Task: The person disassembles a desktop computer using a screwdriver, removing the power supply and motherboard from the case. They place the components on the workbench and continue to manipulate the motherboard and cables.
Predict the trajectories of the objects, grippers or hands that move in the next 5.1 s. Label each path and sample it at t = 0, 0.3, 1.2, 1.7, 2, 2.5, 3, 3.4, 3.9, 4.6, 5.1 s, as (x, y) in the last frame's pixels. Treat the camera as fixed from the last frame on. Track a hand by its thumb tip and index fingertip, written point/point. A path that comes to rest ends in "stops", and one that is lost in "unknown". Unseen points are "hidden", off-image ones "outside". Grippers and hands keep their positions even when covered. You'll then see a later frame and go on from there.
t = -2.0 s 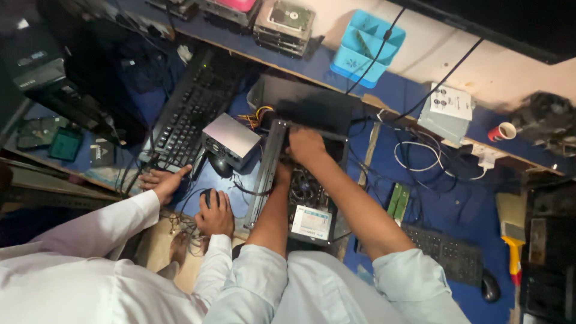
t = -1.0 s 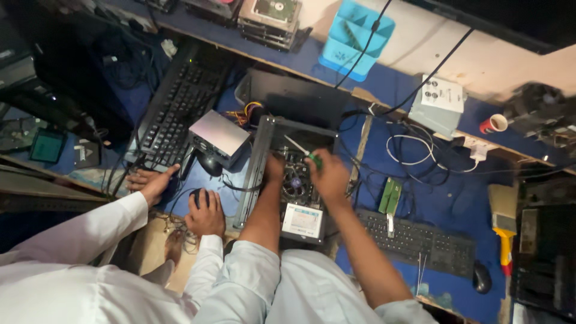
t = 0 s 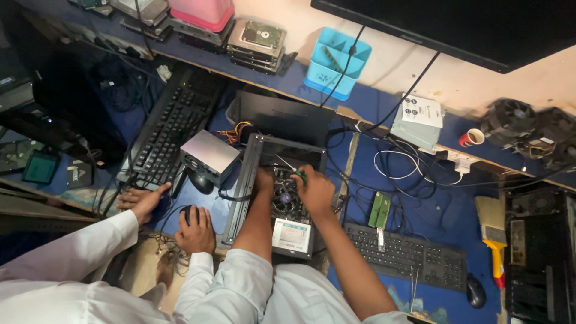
green-handled screwdriver: (293, 169) (294, 168) (294, 168) (295, 170) (293, 171) (294, 169) (350, 165) (401, 215) (389, 241) (406, 244) (350, 206)
open black computer case: (277, 195) (277, 195) (277, 195) (277, 195) (277, 195) (277, 195) (277, 195) (277, 195) (277, 195) (302, 194) (305, 191)
left hand: (271, 164)/(255, 157) (271, 165)/(257, 159) (270, 168)/(264, 162) (267, 167)/(257, 154) (267, 165)/(258, 153) (267, 165)/(260, 155) (297, 161)/(293, 149) (385, 222)/(389, 217) (362, 191)/(364, 179) (355, 185)/(350, 159) (306, 146)/(303, 131)
right hand: (293, 174)/(303, 170) (294, 174)/(303, 170) (295, 173)/(303, 169) (295, 175)/(303, 171) (294, 177)/(303, 172) (294, 176)/(302, 171) (334, 178)/(337, 170) (384, 224)/(383, 221) (381, 249)/(383, 248) (394, 247)/(392, 254) (356, 214)/(363, 208)

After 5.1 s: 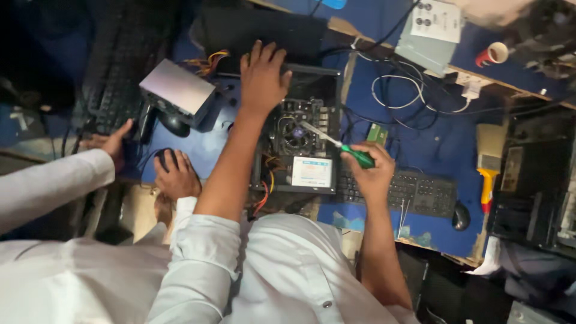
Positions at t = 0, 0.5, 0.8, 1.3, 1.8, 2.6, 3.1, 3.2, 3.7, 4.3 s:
green-handled screwdriver: (340, 145) (292, 133) (283, 137) (286, 136) (284, 138) (279, 136) (278, 137) (279, 137) (278, 141) hidden
left hand: (289, 75)/(285, 54) (269, 82)/(272, 54) (273, 79)/(274, 53) (274, 82)/(274, 53) (272, 82)/(275, 53) (265, 159)/(254, 118) (259, 167)/(243, 124) (259, 167)/(244, 124) (262, 167)/(247, 124) (266, 165)/(251, 123)
right hand: (347, 154)/(355, 147) (283, 137)/(291, 126) (276, 141)/(282, 130) (278, 140)/(284, 129) (276, 141)/(284, 131) (273, 141)/(277, 127) (275, 141)/(275, 128) (275, 141)/(276, 128) (270, 144)/(278, 131) (263, 144)/(270, 132)

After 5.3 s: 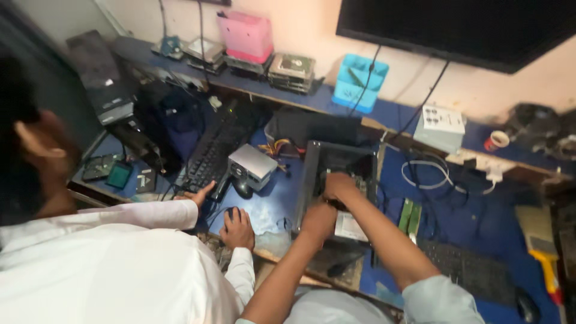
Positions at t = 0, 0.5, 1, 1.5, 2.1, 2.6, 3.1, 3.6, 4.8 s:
green-handled screwdriver: hidden hidden hidden hidden hidden (433, 232) (461, 260) (461, 271) (448, 267)
left hand: (327, 221)/(327, 219) (337, 215)/(338, 210) (252, 207)/(256, 196) (220, 219)/(224, 206) (256, 210)/(259, 201) (324, 211)/(320, 205) (360, 186)/(357, 185) (401, 255)/(401, 257) (377, 223)/(365, 215)
right hand: (327, 195)/(332, 187) (325, 190)/(326, 186) (330, 191)/(331, 183) (322, 195)/(330, 192) (332, 206)/(334, 196) (438, 239)/(442, 230) (468, 271)/(474, 265) (455, 272)/(466, 274) (378, 210)/(377, 207)

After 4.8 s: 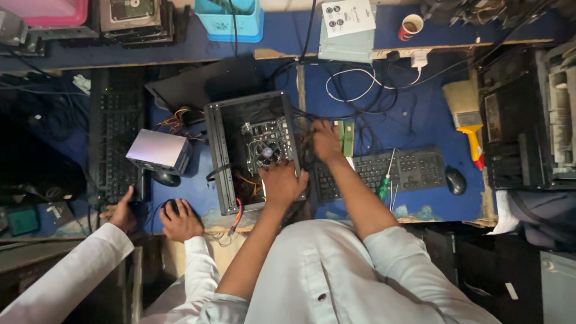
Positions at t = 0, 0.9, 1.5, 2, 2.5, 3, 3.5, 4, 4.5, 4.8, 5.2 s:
small black USB dongle: hidden hidden hidden hidden hidden hidden hidden hidden hidden (308, 120) (249, 168)
small black USB dongle: hidden hidden hidden hidden hidden hidden hidden hidden hidden (310, 131) (273, 158)
left hand: (305, 173)/(292, 167) (306, 173)/(294, 170) (306, 173)/(293, 168) (305, 172)/(293, 170) (307, 172)/(294, 167) (304, 169)/(290, 167) (309, 173)/(294, 168) (311, 173)/(295, 169) (312, 173)/(297, 167) (301, 162)/(289, 150) (258, 156)/(253, 148)
right hand: (311, 143)/(310, 139) (298, 133)/(300, 126) (299, 129)/(302, 128) (300, 128)/(308, 130) (297, 134)/(301, 129) (309, 132)/(317, 119) (297, 140)/(300, 138) (299, 130)/(298, 127) (302, 127)/(305, 123) (309, 120)/(306, 124) (267, 150)/(264, 150)

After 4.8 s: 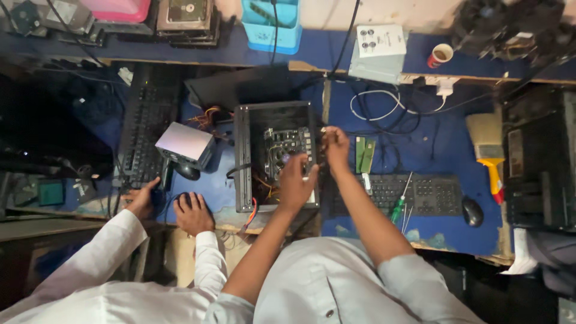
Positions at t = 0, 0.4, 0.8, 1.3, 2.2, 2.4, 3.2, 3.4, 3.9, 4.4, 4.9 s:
small black USB dongle: (325, 131) (266, 165) (241, 186) (217, 205) (214, 189) (218, 191) (203, 192) (203, 191) (205, 186) (208, 186) (211, 186)
small black USB dongle: (326, 142) (289, 161) (275, 166) (262, 158) (266, 160) (268, 160) (266, 158) (270, 157) (272, 160) stops
left hand: (316, 168)/(305, 155) (277, 155)/(273, 147) (196, 194)/(191, 186) (214, 200)/(213, 196) (213, 186)/(210, 184) (218, 187)/(215, 185) (204, 185)/(201, 182) (203, 181)/(203, 179) (205, 183)/(202, 178) (208, 183)/(207, 179) (211, 185)/(208, 179)
right hand: (326, 131)/(322, 135) (284, 153)/(281, 153) (261, 163)/(261, 163) (253, 157)/(255, 158) (256, 158)/(255, 158) (257, 159)/(257, 159) (256, 155)/(259, 157) (260, 155)/(263, 157) (262, 158)/(265, 160) stops

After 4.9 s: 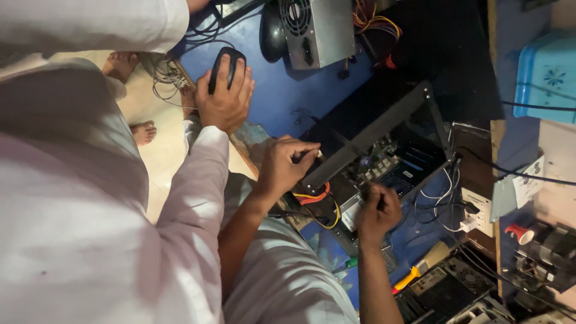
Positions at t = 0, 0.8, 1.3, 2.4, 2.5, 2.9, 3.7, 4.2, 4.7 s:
open black computer case: (372, 157) (372, 157) (350, 167) (349, 177) (351, 178) (355, 180) (339, 146) stops
motherboard with cooling fan: (373, 163) (373, 163) (373, 163) (373, 163) (373, 163) (373, 163) (356, 162) (356, 160) (379, 173)
small black USB dongle: (381, 202) (349, 163) (327, 136) hidden hidden hidden (348, 246) (360, 236) (359, 234)
left hand: (315, 154)/(318, 144) (334, 167)/(330, 113) (315, 203)/(340, 193) (296, 185)/(310, 176) (257, 139)/(265, 127) (247, 121)/(253, 107) (341, 163)/(362, 164) (328, 166)/(361, 164) (338, 181)/(382, 173)
right hand: (375, 187)/(371, 186) (379, 167)/(384, 153) (330, 133)/(317, 130) (313, 157)/(317, 148) (311, 161)/(317, 152) (309, 152)/(319, 149) (348, 237)/(348, 233) (357, 226)/(357, 223) (356, 222)/(356, 219)

